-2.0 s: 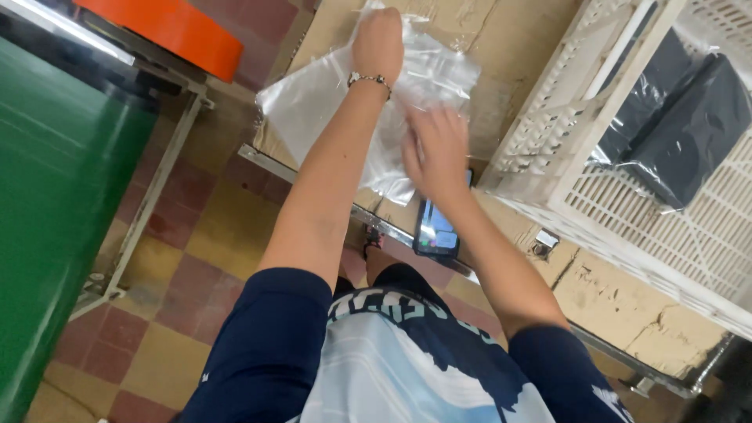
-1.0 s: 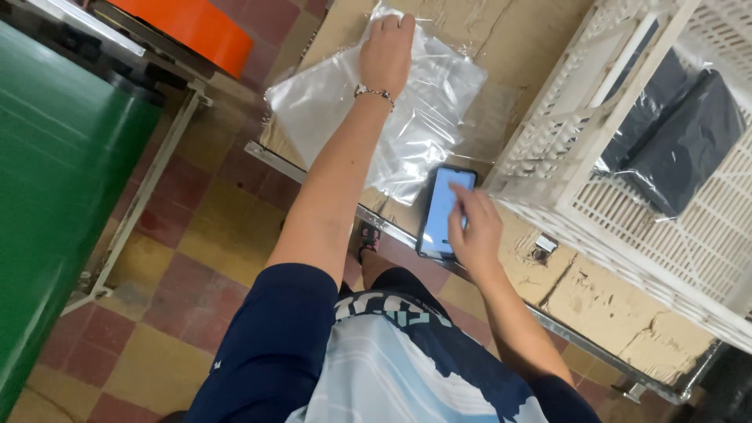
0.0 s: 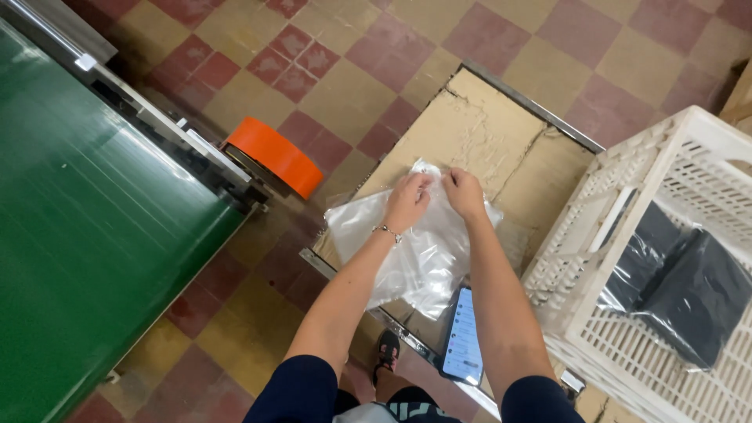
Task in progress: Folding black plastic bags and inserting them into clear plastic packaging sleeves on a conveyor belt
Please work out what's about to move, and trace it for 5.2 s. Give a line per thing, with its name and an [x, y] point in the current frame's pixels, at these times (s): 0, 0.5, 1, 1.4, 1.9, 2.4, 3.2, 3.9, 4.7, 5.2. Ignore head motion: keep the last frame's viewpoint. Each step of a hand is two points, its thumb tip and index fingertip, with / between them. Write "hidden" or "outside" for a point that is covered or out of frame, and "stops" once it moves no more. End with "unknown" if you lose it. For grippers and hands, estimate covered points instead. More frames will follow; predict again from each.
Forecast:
clear plastic sleeve: [425, 241] [431, 240] [430, 242] [430, 239] [440, 234] [454, 205] [454, 205] hidden hidden hidden
left hand: [427, 192]/[431, 184] [426, 192]/[429, 188] [428, 189]/[427, 186] [425, 194]/[425, 190] [389, 228]/[384, 204] outside/[102, 417] [20, 376]/[19, 377] outside outside outside
right hand: [444, 176]/[444, 179] [445, 174]/[442, 178] [440, 181]/[438, 185] [449, 175]/[449, 176] [418, 211]/[427, 202] [139, 396]/[112, 357] [126, 296]/[109, 283] [47, 260]/[29, 249] outside [12, 245]/[15, 244]

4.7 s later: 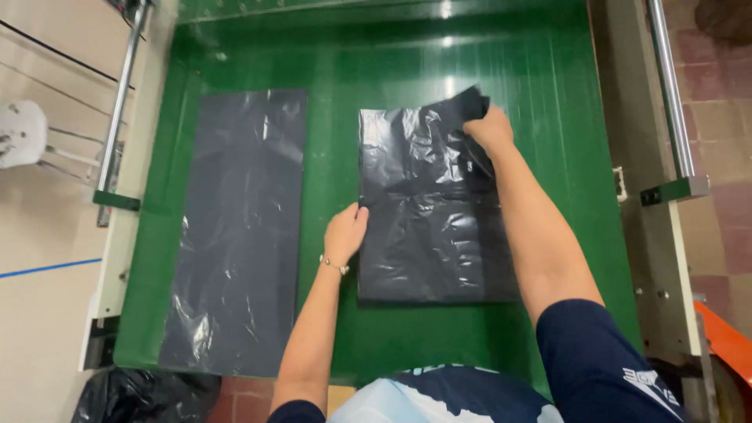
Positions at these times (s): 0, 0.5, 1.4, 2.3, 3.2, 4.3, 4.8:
black plastic bag: [435, 206] [436, 254] [436, 256] [460, 265] [443, 291] stops
black plastic bag: [239, 229] [239, 229] [239, 229] [239, 229] [237, 251] [220, 265] [232, 249]
left hand: [364, 209]/[364, 217] [354, 211]/[361, 218] [428, 252]/[393, 213] [399, 216]/[414, 232] [220, 394]/[203, 345] [164, 381]/[157, 342] [179, 350]/[166, 349]
right hand: [463, 131]/[480, 114] [489, 275]/[490, 274] [451, 242]/[474, 207] [488, 312]/[484, 308] [277, 388]/[249, 348] [221, 361]/[230, 352] [160, 337]/[166, 334]

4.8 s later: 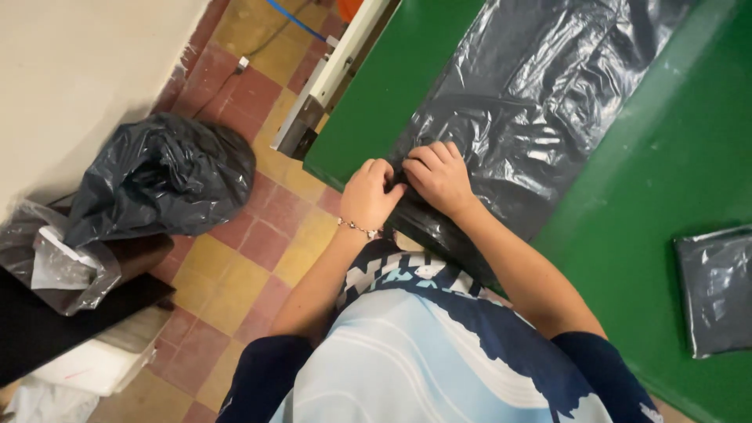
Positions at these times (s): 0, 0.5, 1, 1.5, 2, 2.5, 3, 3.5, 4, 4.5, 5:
black plastic bag: [535, 118] [533, 111] [535, 114] [526, 118] [522, 141] [522, 134] [520, 119] [518, 100] [527, 89] [527, 90] [521, 93]
left hand: [403, 189]/[389, 180] [403, 163]/[396, 164] [401, 164]/[402, 149] [392, 165]/[395, 167] [383, 177]/[388, 182] [381, 183]/[390, 184] [402, 227]/[413, 194] [384, 208]/[403, 186] [423, 218]/[422, 187] [405, 185]/[411, 184] [495, 70]/[494, 58]
right hand: [405, 166]/[407, 166] [415, 163]/[420, 171] [413, 165]/[419, 169] [415, 130]/[425, 86] [414, 131]/[426, 87] [411, 139]/[426, 87] [438, 122]/[460, 63] [485, 285]/[500, 240] [487, 260]/[506, 241] [509, 253]/[516, 239] [603, 136]/[618, 132]

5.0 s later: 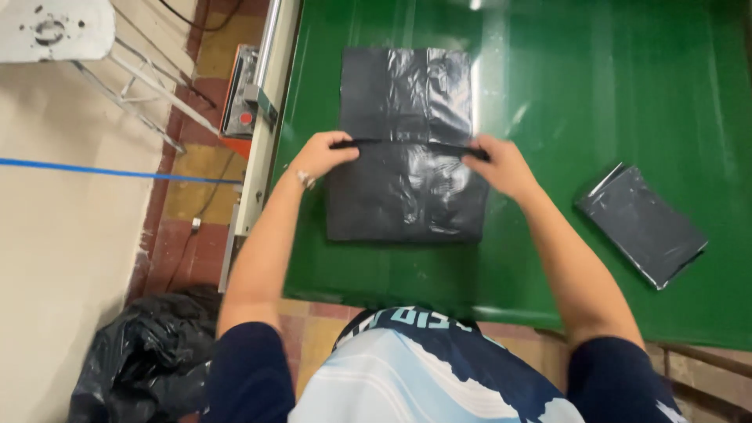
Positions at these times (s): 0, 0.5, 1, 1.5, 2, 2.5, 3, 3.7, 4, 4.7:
black plastic bag: [407, 153] [402, 147] [405, 143] [405, 171] [400, 179] [399, 192] [408, 197] [434, 219] [443, 225] [637, 227]
left hand: [361, 156]/[358, 148] [350, 139]/[345, 129] [343, 131]/[341, 127] [336, 139]/[322, 137] [407, 150]/[401, 117] [396, 199]/[375, 155] [374, 264]/[368, 264] [408, 190]/[390, 186] [422, 197]/[413, 184] [630, 178]/[615, 172]
right hand: [464, 162]/[472, 154] [446, 100]/[462, 100] [445, 67]/[461, 64] [464, 181]/[463, 175] [423, 142]/[412, 119] [397, 182]/[419, 143] [387, 262]/[381, 228] [467, 235]/[464, 243] [482, 245]/[482, 234] [675, 213]/[664, 212]

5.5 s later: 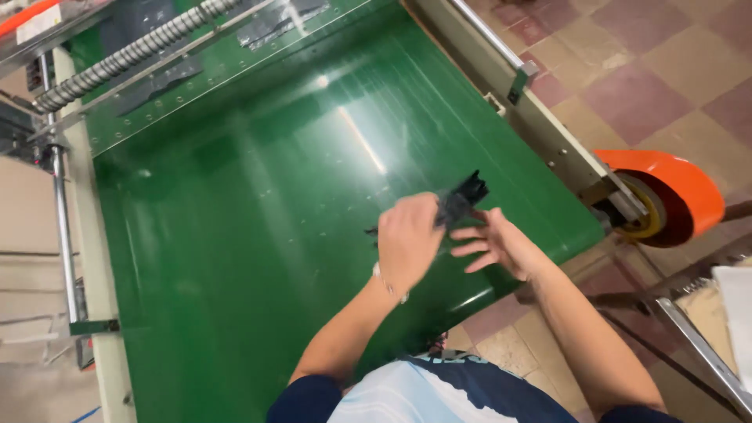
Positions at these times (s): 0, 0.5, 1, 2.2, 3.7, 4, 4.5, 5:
black plastic bag: [447, 208] [445, 235] [446, 246] [446, 246] [414, 235] [392, 313] [355, 335] [352, 319]
clear plastic sleeve: [737, 311] [737, 311] outside [468, 262] [297, 261] [295, 261] [304, 271] [315, 272]
left hand: [443, 217]/[435, 204] [452, 290]/[455, 273] outside/[749, 324] [385, 246]/[383, 248] [352, 293]/[341, 286] [339, 280]/[341, 281] [352, 283]/[354, 268] [303, 313]/[298, 307]
right hand: [495, 207]/[463, 213] [501, 246]/[504, 235] outside [520, 259]/[511, 259] [419, 231]/[432, 212] [399, 305]/[403, 288] [355, 310]/[350, 293] [372, 275]/[375, 268]

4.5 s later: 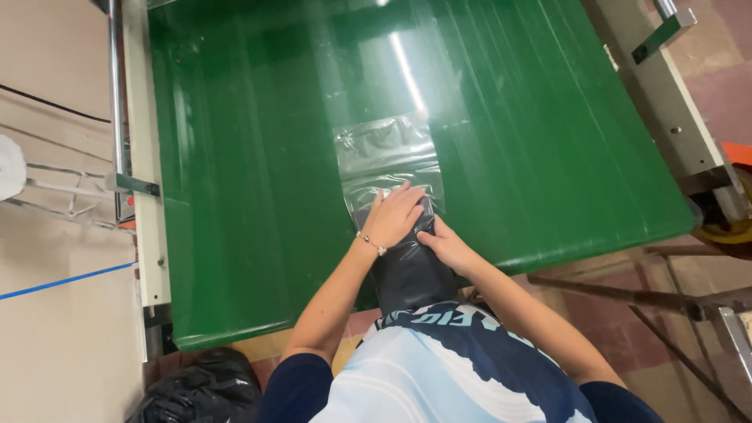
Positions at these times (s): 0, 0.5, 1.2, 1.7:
black plastic bag: [409, 258] [406, 243] [426, 236] [478, 254]
clear plastic sleeve: [389, 176] [393, 183] [435, 213] [501, 252]
left hand: [420, 207]/[424, 193] [357, 225]/[353, 218] [380, 231]/[379, 242] [415, 252]/[408, 273]
right hand: [414, 235]/[411, 217] [435, 206]/[440, 199] [468, 243]/[471, 240] [551, 254]/[545, 244]

